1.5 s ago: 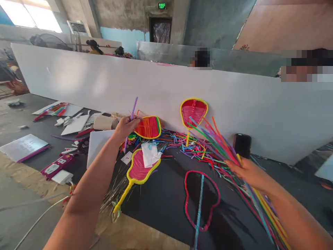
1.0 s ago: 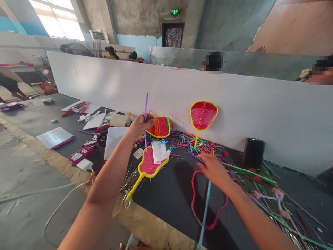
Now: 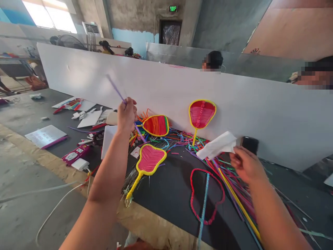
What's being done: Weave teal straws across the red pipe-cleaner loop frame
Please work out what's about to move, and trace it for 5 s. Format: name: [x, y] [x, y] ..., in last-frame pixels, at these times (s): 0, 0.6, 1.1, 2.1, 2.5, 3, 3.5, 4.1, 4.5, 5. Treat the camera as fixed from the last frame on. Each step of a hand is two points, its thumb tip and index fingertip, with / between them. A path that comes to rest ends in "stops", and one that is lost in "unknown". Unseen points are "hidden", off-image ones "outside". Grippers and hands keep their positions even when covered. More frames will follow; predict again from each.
long purple pipe cleaner: [127, 110] [135, 148] [141, 176] stops
white tissue: [217, 146] [223, 170] [228, 175] [233, 185] [229, 189] [190, 204] stops
wavy pink fan with yellow rim: [150, 159] [150, 159] [153, 157] [143, 103] [146, 115] [147, 122] stops
small white paper card: [136, 152] [136, 152] [136, 152] [136, 152] [136, 152] [136, 152] [136, 152] [136, 152] [136, 152] [146, 155]
left hand: [135, 98]/[139, 106] [146, 151]/[145, 145] [153, 171]/[152, 170] [148, 114]/[149, 112] [155, 118]/[156, 119] [159, 139]/[158, 137] [139, 163]/[138, 158] [155, 170]/[146, 154] [151, 171]/[152, 160] [145, 158]/[141, 154]
right hand: [231, 149]/[233, 151] [230, 165]/[230, 167] [230, 174]/[230, 177] [238, 193]/[233, 193] [233, 190]/[229, 193] [217, 165]/[213, 165] [177, 149]/[176, 148] [189, 149]/[187, 151] [208, 150]/[206, 151] [205, 157]/[202, 156]

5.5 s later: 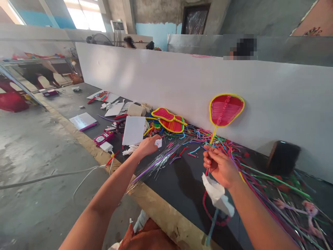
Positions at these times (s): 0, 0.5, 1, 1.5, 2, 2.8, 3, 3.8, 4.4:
small white paper card: [158, 143] [155, 137] [133, 139] stops
few thin silver wire strands: [212, 151] [206, 159] [200, 170] [177, 174] [179, 173] [183, 176] [191, 185] [219, 196] [170, 165]
left hand: [156, 146]/[160, 138] [152, 134]/[154, 131] [157, 132]/[152, 134] [167, 141]/[159, 138] [160, 148]/[159, 151] [180, 142]/[179, 141] [187, 150]/[183, 151] unknown
right hand: [204, 154]/[203, 150] [204, 157]/[203, 157] [200, 159]/[198, 159] [175, 162]/[177, 159] [177, 161]/[178, 158] [182, 154]/[180, 155] [186, 163]/[185, 162] [215, 178]/[213, 176] [169, 152]/[175, 153]

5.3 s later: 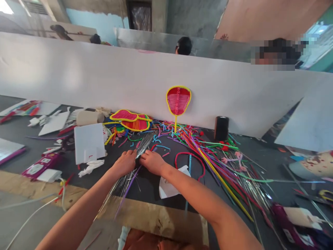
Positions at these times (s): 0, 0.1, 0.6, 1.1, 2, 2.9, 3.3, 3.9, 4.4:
bundle of long multicolored pipe cleaners: [213, 171] [213, 171] [213, 171] [220, 165] [222, 165] [226, 161] stops
white tissue: [171, 185] [171, 185] [171, 185] [171, 185] [165, 156] [131, 139] stops
bundle of silver wires: [133, 163] [134, 163] [139, 161] [151, 159] stops
left hand: [133, 162]/[137, 153] [133, 162]/[137, 152] [145, 162]/[139, 150] [144, 161]/[147, 150] [161, 160]/[160, 162] [173, 146]/[173, 142] [182, 138]/[183, 139] [196, 142]/[198, 143] [157, 125]/[153, 127]
right hand: [143, 162]/[141, 166] [144, 159]/[144, 162] [206, 149]/[203, 144] [214, 159]/[213, 158] [218, 154]/[214, 152] [230, 136]/[227, 139] [191, 165]/[190, 169] [200, 155]/[195, 157] [197, 170]/[192, 172]

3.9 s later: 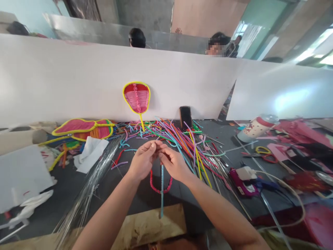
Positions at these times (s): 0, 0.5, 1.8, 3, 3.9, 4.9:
rounded red and pink fan with yellow rim: [137, 97] [137, 97] [137, 97] [137, 97] [110, 97] [126, 102]
left hand: [153, 142]/[157, 142] [111, 133]/[104, 137] [138, 150]/[138, 150] [144, 128]/[145, 128] [122, 116]/[124, 117] [124, 124]/[128, 124]
right hand: [160, 154]/[158, 157] [164, 168]/[160, 172] [161, 131]/[161, 132] [163, 127]/[163, 127] [159, 111]/[160, 114] [142, 141]/[143, 140]

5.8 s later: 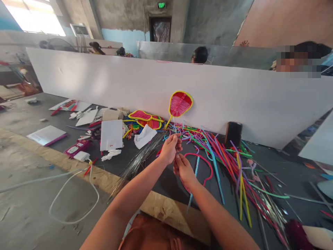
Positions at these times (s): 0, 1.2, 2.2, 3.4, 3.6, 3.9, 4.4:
red pipe-cleaner loop frame with teal stem: [196, 174] [196, 174] [203, 144] [195, 147] [198, 149] [199, 148] [196, 145]
left hand: [177, 132]/[180, 135] [178, 170]/[182, 164] unknown
right hand: [175, 154]/[175, 160] [212, 184]/[202, 176] [193, 167]/[189, 170] [201, 165]/[198, 162] [201, 164]/[200, 165] [198, 166]/[197, 166] [198, 164]/[198, 165]

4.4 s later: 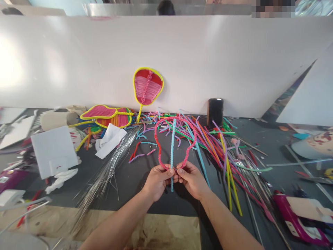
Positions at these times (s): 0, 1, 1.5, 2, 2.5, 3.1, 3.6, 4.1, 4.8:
red pipe-cleaner loop frame with teal stem: [174, 142] [175, 144] [175, 145] [174, 154] [175, 159] [175, 159] [174, 160] [180, 182] [179, 196]
left hand: [175, 170]/[173, 170] [176, 170]/[174, 172] [176, 169]/[173, 171] [162, 156]/[166, 156] [159, 156]/[163, 155] [164, 162]/[163, 157] [163, 160]/[160, 158] [168, 165]/[169, 157] [180, 163]/[185, 165]
right hand: [177, 170]/[178, 168] [181, 168]/[181, 168] [180, 168]/[181, 165] [183, 172]/[181, 168] [190, 159]/[185, 158] [190, 160]/[187, 158] [188, 161]/[187, 160] [196, 157]/[193, 154] [186, 167]/[181, 164]

